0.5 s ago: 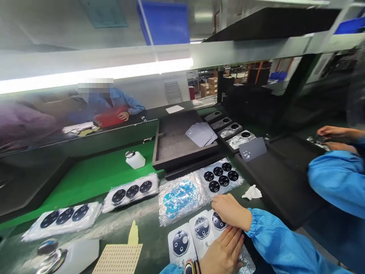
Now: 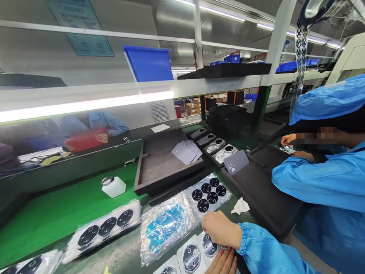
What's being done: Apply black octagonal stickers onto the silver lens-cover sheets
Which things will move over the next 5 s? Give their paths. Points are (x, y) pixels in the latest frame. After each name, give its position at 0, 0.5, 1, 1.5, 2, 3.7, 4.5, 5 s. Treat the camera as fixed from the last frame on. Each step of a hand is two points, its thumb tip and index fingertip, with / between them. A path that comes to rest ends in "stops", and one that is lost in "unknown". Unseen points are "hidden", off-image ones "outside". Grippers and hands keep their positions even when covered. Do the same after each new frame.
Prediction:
left hand: (233, 264)/(237, 258) (234, 263)/(238, 253) (241, 273)/(240, 248) (241, 273)/(241, 249) outside/(241, 250) outside/(234, 270) unknown
right hand: (208, 230)/(206, 233) (209, 229)/(205, 233) (212, 222)/(210, 230) (216, 228)/(214, 238) (220, 230)/(223, 240) (192, 239)/(191, 247) (195, 240)/(189, 247) (197, 243)/(189, 250)

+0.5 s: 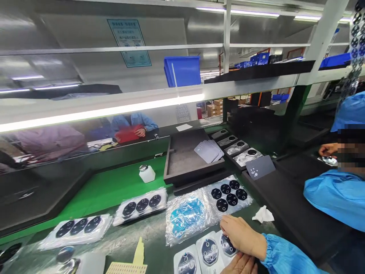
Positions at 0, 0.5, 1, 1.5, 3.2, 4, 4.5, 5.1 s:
left hand: (253, 271)/(256, 262) outside/(261, 257) outside/(261, 258) outside/(261, 260) outside unknown
right hand: (227, 229)/(222, 232) (230, 223)/(228, 231) (234, 230)/(232, 239) (239, 232)/(243, 242) (210, 233)/(209, 241) (212, 235)/(206, 241) (214, 239)/(207, 244) (222, 263)/(222, 272)

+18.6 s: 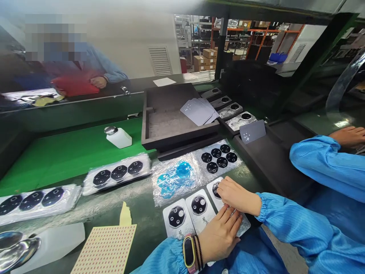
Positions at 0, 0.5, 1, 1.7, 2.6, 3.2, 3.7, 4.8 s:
white wiping cloth: hidden hidden hidden (219, 181) (218, 181) (229, 184) (245, 178) hidden
left hand: (242, 238)/(242, 216) (243, 238)/(243, 216) (245, 237)/(243, 217) (243, 238)/(242, 216) (242, 237)/(242, 216) (244, 237)/(243, 216) (242, 237)/(242, 216) (241, 240)/(239, 225)
right hand: (220, 192)/(221, 198) (220, 192)/(221, 197) (221, 191)/(221, 196) (218, 190)/(218, 194) (218, 189)/(215, 194) (219, 183)/(218, 188) (227, 176)/(229, 177) (202, 209)/(201, 212)

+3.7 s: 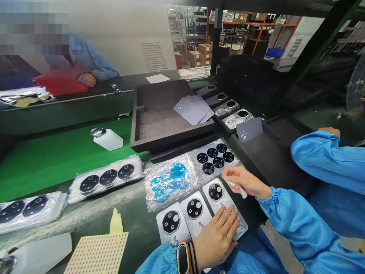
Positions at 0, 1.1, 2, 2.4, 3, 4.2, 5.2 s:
white wiping cloth: (238, 188) hidden hidden hidden (209, 196) hidden hidden
left hand: (239, 240)/(239, 218) (239, 243)/(236, 226) (238, 242)/(234, 228) (238, 242)/(235, 228) (241, 239)/(239, 218) (238, 240)/(232, 232) (238, 240)/(233, 233)
right hand: (222, 179)/(225, 179) (198, 212)/(197, 216) (199, 211)/(197, 215) (199, 211)/(198, 216) (199, 200)/(199, 206) (194, 207)/(193, 214) (193, 208)/(192, 214)

